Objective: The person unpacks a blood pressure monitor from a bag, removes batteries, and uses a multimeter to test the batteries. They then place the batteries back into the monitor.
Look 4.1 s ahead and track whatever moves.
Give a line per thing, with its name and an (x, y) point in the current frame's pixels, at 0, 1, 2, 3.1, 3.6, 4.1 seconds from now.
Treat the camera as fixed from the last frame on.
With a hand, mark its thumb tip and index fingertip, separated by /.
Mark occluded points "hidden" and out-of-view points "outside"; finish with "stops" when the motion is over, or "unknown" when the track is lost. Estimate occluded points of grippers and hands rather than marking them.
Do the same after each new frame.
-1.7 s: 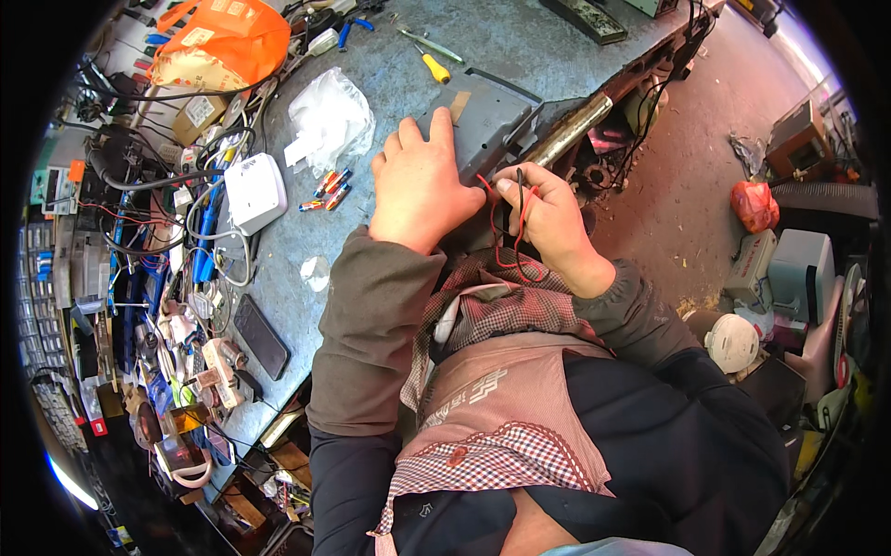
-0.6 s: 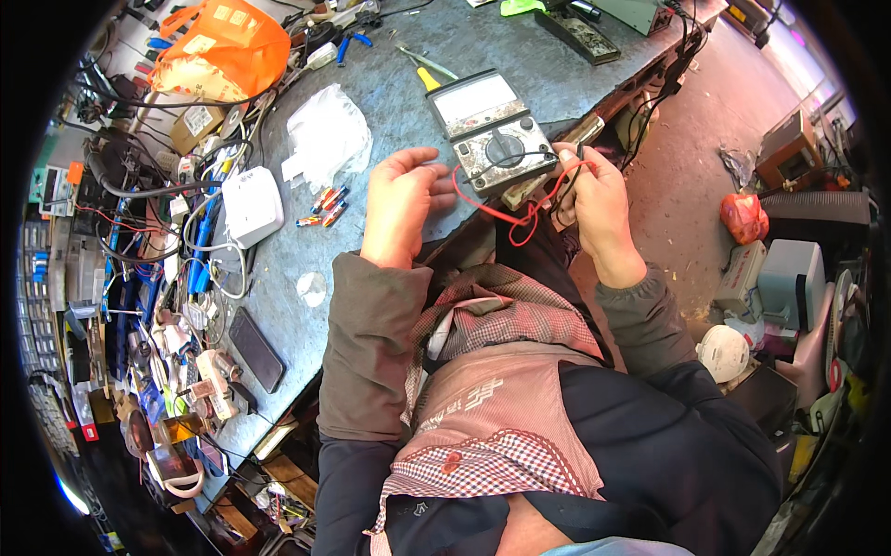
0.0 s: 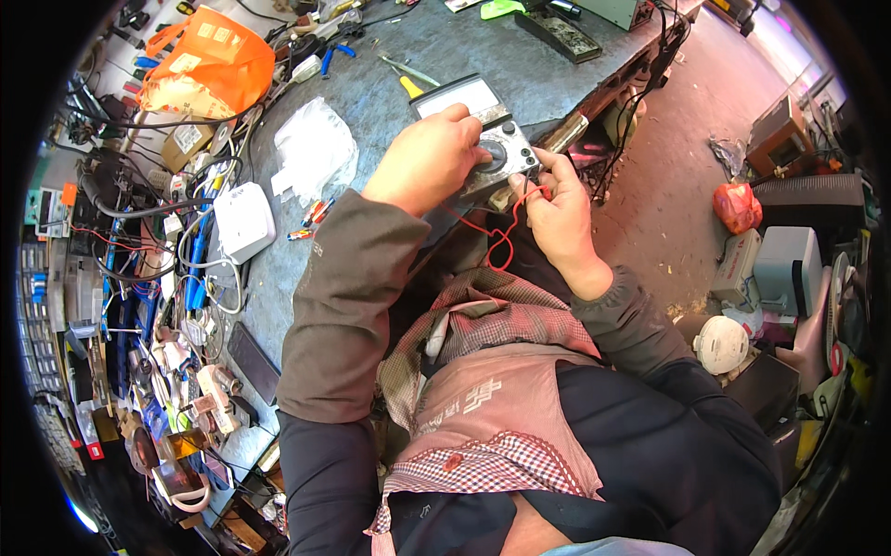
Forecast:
analog multimeter with flip lid: (476, 131) (465, 98) stops
red test probe with lead: (537, 189) (606, 166) (420, 176) (399, 208) (578, 165) (536, 169)
black test probe with lead: (536, 175) (608, 149) (417, 153) (389, 182) (393, 197) (423, 205)
orange and blue battery: (313, 211) hidden (351, 184) (337, 174) (340, 201) (399, 225)
left hand: (481, 153)/(473, 142) (374, 154)/(367, 148) (360, 191)/(364, 171) (344, 198)/(347, 174) (370, 231)/(365, 209) (415, 251)/(423, 235)
right hand: (515, 175)/(524, 152) (564, 127)/(555, 104) (431, 134)/(410, 142) (400, 182)/(385, 173) (562, 184)/(549, 170) (529, 198)/(529, 191)

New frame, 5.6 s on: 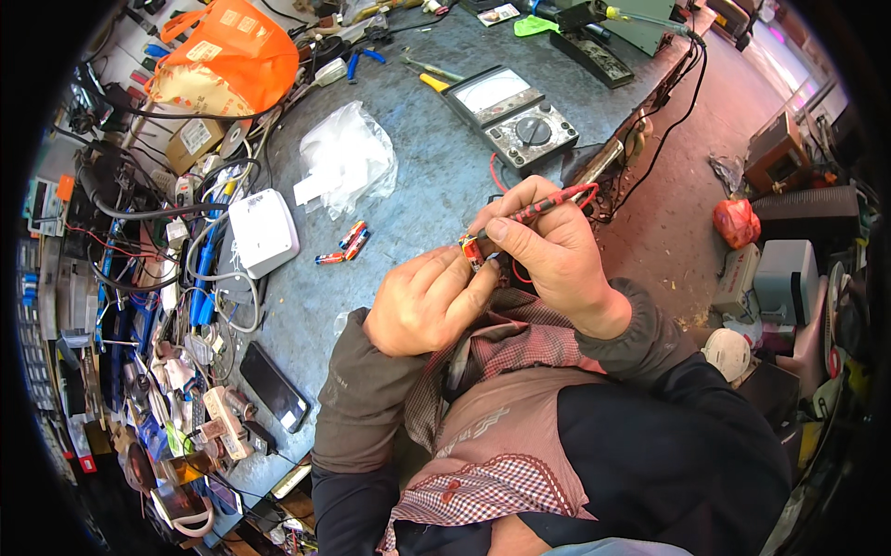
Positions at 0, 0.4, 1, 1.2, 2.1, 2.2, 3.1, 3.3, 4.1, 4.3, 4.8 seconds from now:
red test probe with lead: (529, 213) (530, 212) (530, 211) (530, 211) (468, 222) (472, 226) (473, 232) (474, 232) (472, 233) (483, 226) (497, 190)
black test probe with lead: (491, 260) (492, 259) (492, 258) (492, 257) (439, 207) (438, 207) (437, 211) (438, 214) (435, 220) (451, 223) (466, 242)
orange and blue battery: (471, 252) (471, 252) (471, 251) (470, 250) (467, 136) stops
orange and blue battery: (352, 234) (352, 234) (352, 234) (352, 234) (362, 236) (361, 235) (403, 216) (395, 207) (397, 191) (404, 197) (442, 233)
left hand: (472, 288)/(492, 263) (473, 292)/(487, 266) (472, 291)/(490, 265) (472, 287)/(486, 263) (372, 238)/(362, 215) (370, 240)/(362, 218) (407, 227)/(404, 206) (399, 223)/(396, 199) (406, 226)/(410, 200) (415, 234)/(420, 210) (450, 269)/(467, 250)
right hand: (493, 224)/(497, 216) (490, 223)/(494, 217) (491, 224)/(490, 219) (493, 219)/(492, 212) (446, 219)/(442, 201) (447, 219)/(442, 201) (445, 224)/(441, 205) (447, 226)/(442, 208) (448, 230)/(442, 212) (460, 225)/(447, 194) (485, 184)/(455, 192)

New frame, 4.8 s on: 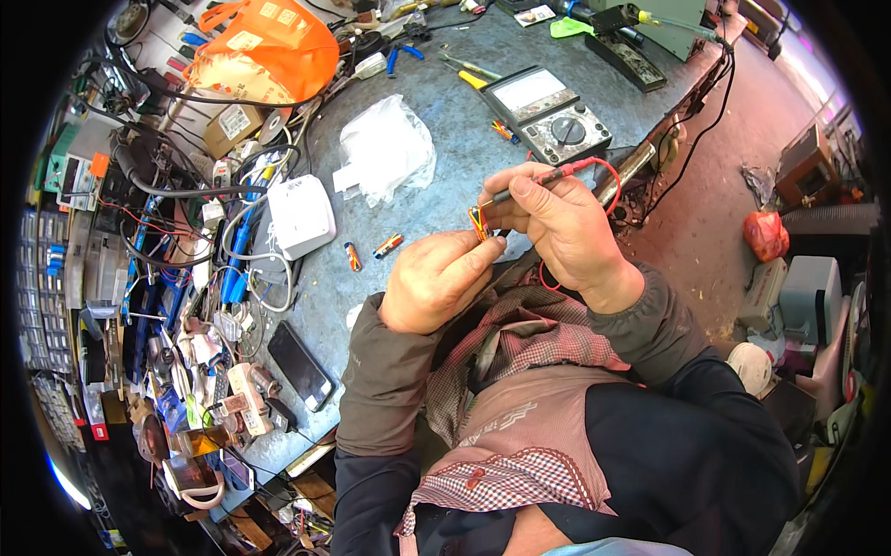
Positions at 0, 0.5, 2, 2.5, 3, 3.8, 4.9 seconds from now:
red test probe with lead: (532, 185) (527, 183) (523, 222) (515, 220) (511, 219) (509, 229) (520, 184)
black test probe with lead: (500, 234) (501, 236) (491, 189) (484, 190) (478, 190) (470, 213) (499, 234)
orange and blue battery: (477, 222) (480, 223) (471, 139) (489, 129) stops
orange and blue battery: (387, 246) (387, 246) hidden (392, 250) (423, 194) (440, 208) (471, 219)
left hand: (483, 259)/(500, 241) (487, 265)/(499, 243) (463, 154)/(462, 131) (393, 262)/(385, 247) (410, 189)/(422, 176) (447, 214)/(446, 188) (483, 255)/(493, 242)
right hand: (520, 178)/(491, 184) (507, 185)/(484, 190) (496, 201)/(498, 179) (495, 201)/(488, 182) (489, 201)/(484, 187) (487, 219)/(480, 205) (489, 190)/(485, 193)

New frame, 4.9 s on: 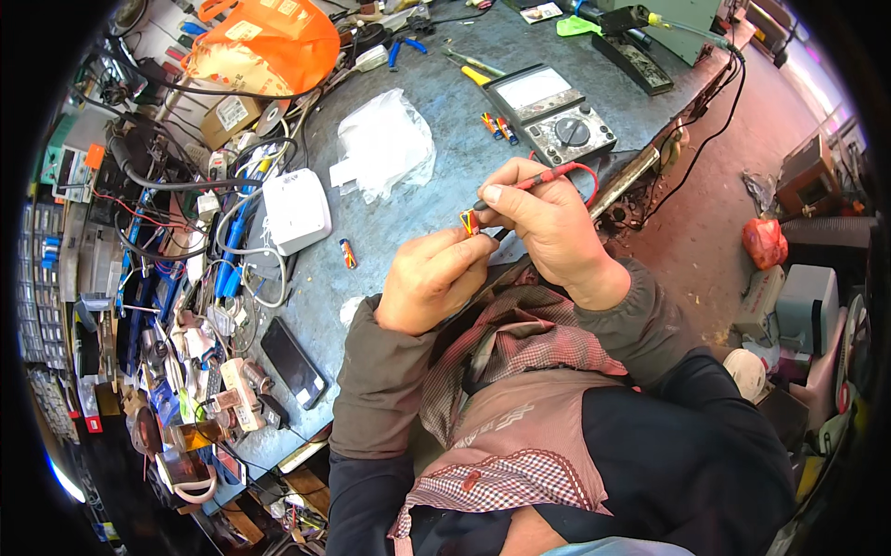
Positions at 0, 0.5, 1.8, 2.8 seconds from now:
red test probe with lead: (522, 186) (521, 187) (528, 196) (509, 218)
black test probe with lead: (498, 236) (500, 236) (505, 181) (478, 196)
orange and blue battery: (471, 222) (471, 222) (482, 131) (482, 131)
orange and blue battery: (348, 253) (348, 253) (348, 253) (435, 202)
left hand: (481, 256)/(492, 244) (479, 258)/(492, 244) (464, 180)/(446, 154) (444, 210)/(445, 185)
right hand: (490, 191)/(486, 194) (490, 191)/(486, 194) (502, 188)/(498, 172) (486, 206)/(481, 189)

